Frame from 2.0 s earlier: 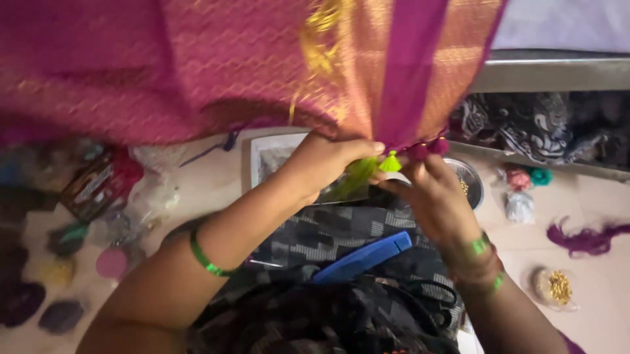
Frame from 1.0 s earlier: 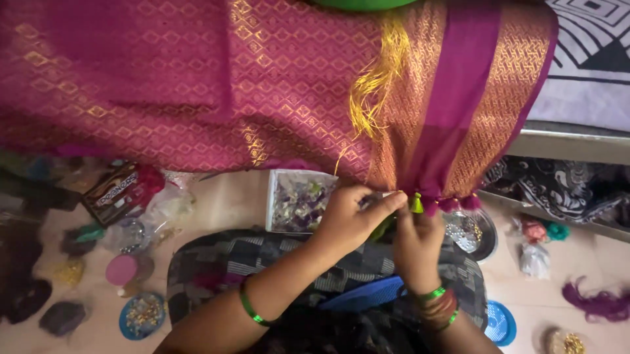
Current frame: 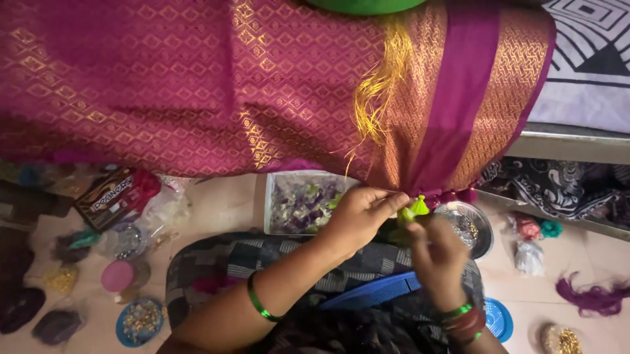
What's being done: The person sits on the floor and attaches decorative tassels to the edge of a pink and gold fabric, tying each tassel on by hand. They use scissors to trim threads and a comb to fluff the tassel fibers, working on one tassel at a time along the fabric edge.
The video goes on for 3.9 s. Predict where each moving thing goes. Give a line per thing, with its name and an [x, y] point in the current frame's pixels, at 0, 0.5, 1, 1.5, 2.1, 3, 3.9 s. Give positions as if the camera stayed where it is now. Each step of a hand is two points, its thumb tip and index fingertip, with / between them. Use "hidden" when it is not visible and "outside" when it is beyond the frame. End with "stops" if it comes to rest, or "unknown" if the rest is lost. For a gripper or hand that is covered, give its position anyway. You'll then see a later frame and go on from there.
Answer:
pink and gold fabric: [281, 88] [283, 90] [285, 86] [277, 89] [271, 92] [283, 92] [260, 75]
lime green thread bundle: [402, 226] [399, 229] [397, 232] [401, 211] [396, 212] hidden hidden
single gold thread strand: hidden [401, 162] [388, 177] [420, 236] [426, 235] [389, 238] [415, 155]
left hand: [405, 199]/[410, 207] [404, 203]/[396, 217] [396, 198]/[404, 204] [397, 196]/[406, 202] [394, 197]/[402, 204] [401, 200]/[402, 206] [386, 194]/[386, 189]
right hand: [414, 220]/[414, 221] [411, 174]/[415, 166] [579, 320]/[562, 288] [436, 257]/[431, 254] [478, 267]/[473, 252] [401, 251]/[401, 236] [387, 192]/[364, 181]

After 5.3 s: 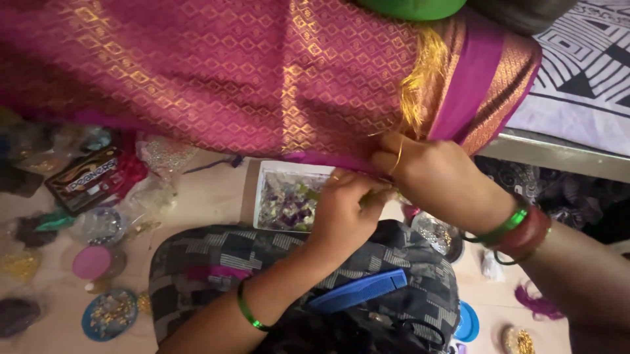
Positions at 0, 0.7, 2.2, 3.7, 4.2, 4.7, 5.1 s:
pink and gold fabric: [290, 79] [286, 82] [293, 91] [284, 89] [290, 88] [289, 90] [305, 92]
lime green thread bundle: [368, 200] hidden [390, 220] hidden hidden hidden hidden
single gold thread strand: [398, 157] [407, 201] [392, 195] [396, 201] [401, 212] [396, 214] [357, 184]
left hand: [389, 196]/[388, 188] [389, 199]/[388, 195] [386, 199]/[380, 193] [393, 213]/[391, 209] [395, 219]/[392, 215] [398, 226]/[398, 215] [401, 202]/[419, 183]
right hand: [395, 179]/[379, 169] [435, 221]/[414, 208] [401, 201]/[399, 202] [410, 213]/[408, 200] [415, 215]/[416, 205] [404, 216]/[407, 209] [412, 219]/[413, 211]

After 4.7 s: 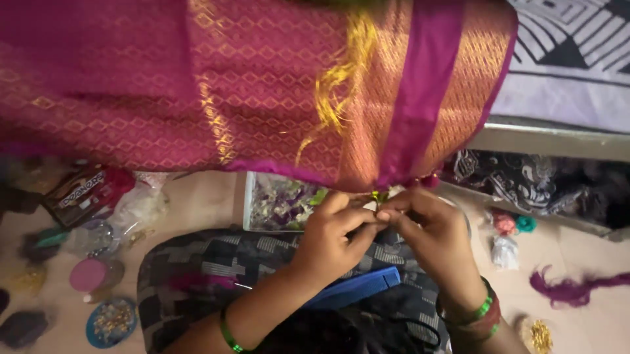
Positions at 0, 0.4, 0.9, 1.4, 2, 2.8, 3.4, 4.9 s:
lime green thread bundle: hidden hidden [361, 221] [361, 221] [361, 221] [361, 221] [360, 181] [368, 177]
single gold thread strand: [376, 211] [331, 182] [369, 201] [385, 200] [361, 191] [374, 203] hidden hidden
left hand: [378, 225]/[377, 213] [375, 201]/[393, 179] [353, 190]/[347, 191] [373, 200]/[374, 196] [361, 200]/[357, 198] [353, 195]/[352, 194] [360, 202]/[355, 198] [367, 172]/[366, 169]
right hand: [387, 213]/[390, 205] [395, 216]/[395, 208] [400, 214]/[381, 204] [393, 214]/[392, 207] [379, 201]/[369, 187] [394, 206]/[403, 202] [403, 303]/[395, 290] [486, 296]/[491, 267]

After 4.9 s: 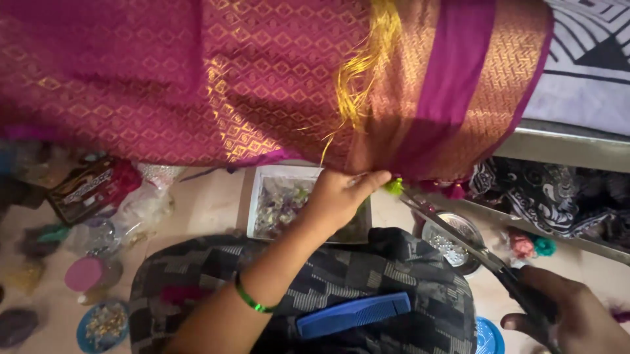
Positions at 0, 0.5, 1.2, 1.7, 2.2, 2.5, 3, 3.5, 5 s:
pink and gold fabric: [266, 79] [266, 79] [266, 79] [266, 79] [266, 79] [285, 85] [279, 73] [275, 76] [272, 80]
lime green thread bundle: [388, 186] [372, 190] [330, 243] [309, 269] [309, 242] [466, 217] [470, 256] [382, 257] [364, 219]
black-handled scissors: [482, 254] [453, 220] [449, 238] [396, 330] stops
left hand: [386, 181]/[385, 178] [372, 196]/[382, 196] [352, 208]/[361, 213] [297, 299]/[305, 305] [274, 252]/[277, 241] [388, 185]/[385, 168] [404, 191]/[401, 191] [408, 260]/[411, 236] [364, 197]/[368, 191]
right hand: [509, 320]/[514, 289] [473, 280]/[490, 240] [473, 291]/[475, 260] [430, 321]/[414, 307] [350, 241]/[344, 228] [453, 235]/[454, 225] [457, 242]/[471, 216] [413, 257]/[413, 246] [391, 216]/[384, 209]

